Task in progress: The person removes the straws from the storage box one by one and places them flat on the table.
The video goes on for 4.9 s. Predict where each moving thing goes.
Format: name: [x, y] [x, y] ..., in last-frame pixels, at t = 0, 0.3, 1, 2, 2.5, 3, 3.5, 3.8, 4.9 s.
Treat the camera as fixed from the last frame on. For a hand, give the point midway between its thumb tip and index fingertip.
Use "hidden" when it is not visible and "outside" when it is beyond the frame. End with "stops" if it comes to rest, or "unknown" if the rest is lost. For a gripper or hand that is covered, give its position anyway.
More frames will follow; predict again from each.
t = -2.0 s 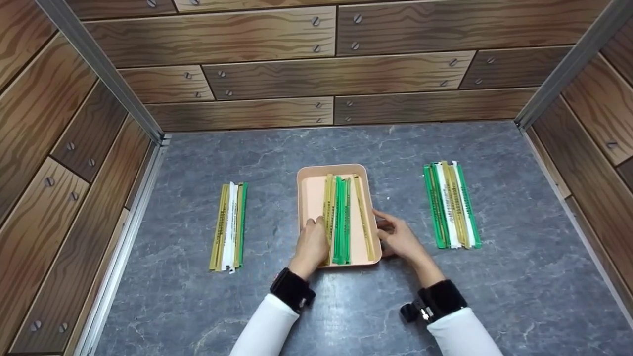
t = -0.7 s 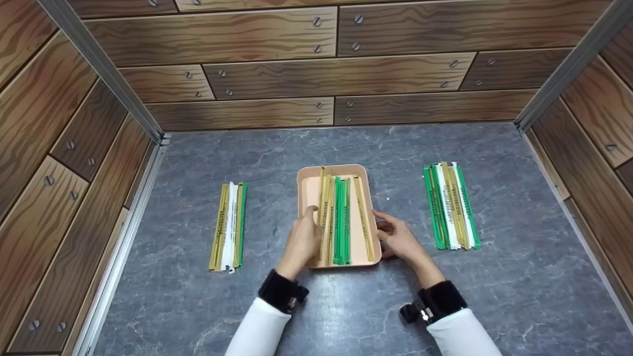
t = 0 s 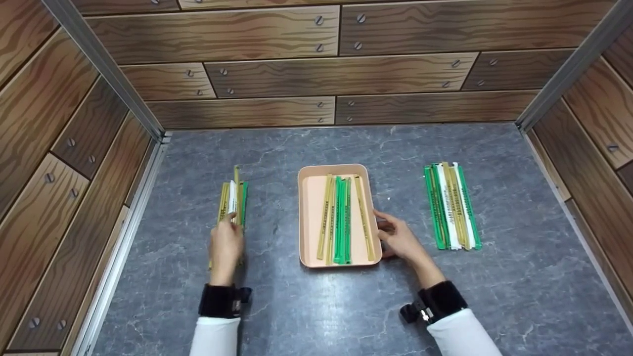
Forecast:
gold wrapped straw: [235, 209] [214, 222] stops
gold wrapped straw: [324, 218] [324, 218] [324, 218] [324, 218] [325, 217] [328, 216] [333, 216] [332, 209] [214, 215]
left hand: [249, 222] [226, 230] [224, 234] [329, 228] [333, 228] [333, 232] [334, 228] [328, 226] [223, 233]

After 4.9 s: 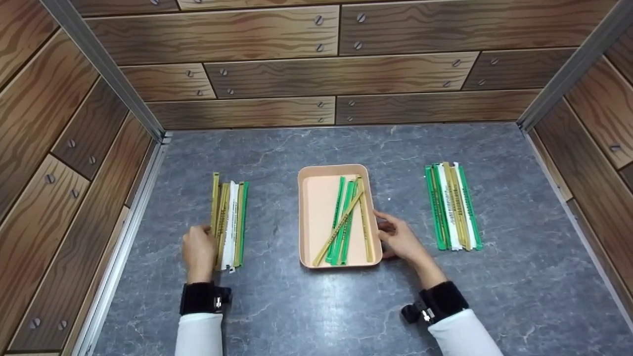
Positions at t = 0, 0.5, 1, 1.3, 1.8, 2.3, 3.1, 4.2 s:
gold wrapped straw: [214, 216] [214, 224] [205, 225] stops
gold wrapped straw: [338, 228] [338, 228] [338, 228] [338, 228] [339, 229] [338, 227] [320, 199] [208, 218]
left hand: [223, 234] [223, 236] [265, 228] [313, 230] [333, 240] [332, 246] [318, 228] [218, 235]

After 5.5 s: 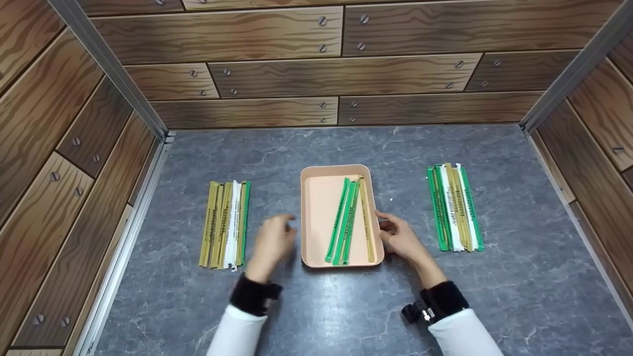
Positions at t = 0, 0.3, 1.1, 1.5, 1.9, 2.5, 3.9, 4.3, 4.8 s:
green wrapped straw: [338, 220] [338, 220] [337, 218] [335, 218] [333, 211] [297, 189] [214, 222] stops
left hand: [304, 227] [333, 231] [339, 239] [338, 242] [336, 234] [306, 219] [230, 236] [296, 226] [345, 237]
right hand: [385, 225] [385, 225] [382, 209] stops

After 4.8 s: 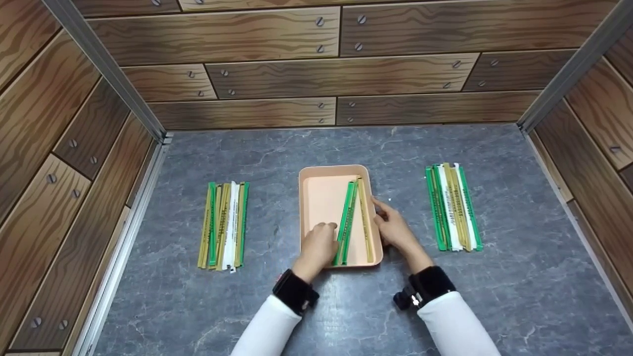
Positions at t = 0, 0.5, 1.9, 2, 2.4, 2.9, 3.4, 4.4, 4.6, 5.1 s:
green wrapped straw: [343, 223] [343, 221] [255, 201] [246, 204] [219, 220] [217, 225] stops
left hand: [344, 237] [345, 242] [264, 221] [254, 225] [228, 236] [223, 237] [289, 229] [347, 242] [347, 242] [341, 242]

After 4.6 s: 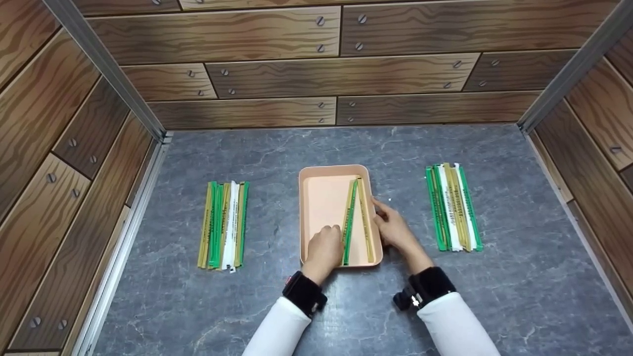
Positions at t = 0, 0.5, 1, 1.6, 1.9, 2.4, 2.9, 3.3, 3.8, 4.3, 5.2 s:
gold wrapped straw: [344, 222] [338, 222] [332, 220] [287, 198] [244, 203] [224, 219] stops
green wrapped straw: [350, 222] [350, 222] [350, 222] [350, 222] [350, 222] [350, 222] [350, 222] [350, 222] [351, 222] [349, 220] [275, 197]
left hand: [347, 242] [341, 242] [334, 240] [294, 227] [253, 229] [231, 237] [251, 231] [334, 233] [356, 242] [353, 240] [281, 225]

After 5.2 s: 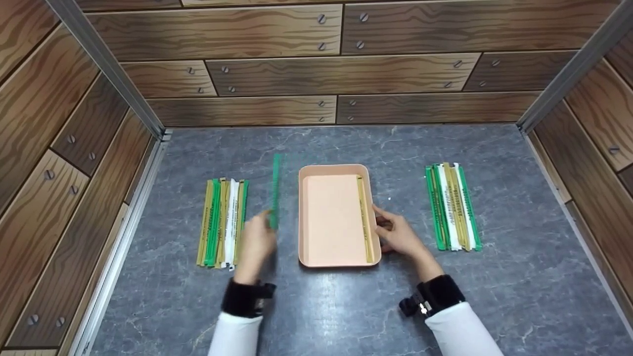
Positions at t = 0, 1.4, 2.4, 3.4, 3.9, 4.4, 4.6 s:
green wrapped straw: [275, 195] [200, 221] stops
gold wrapped straw: [364, 219] [364, 219] [364, 219] [347, 219] [343, 219] [327, 195] [293, 187]
left hand: [281, 224] [220, 229] [366, 241] [344, 234] [341, 239] [323, 228] [298, 218]

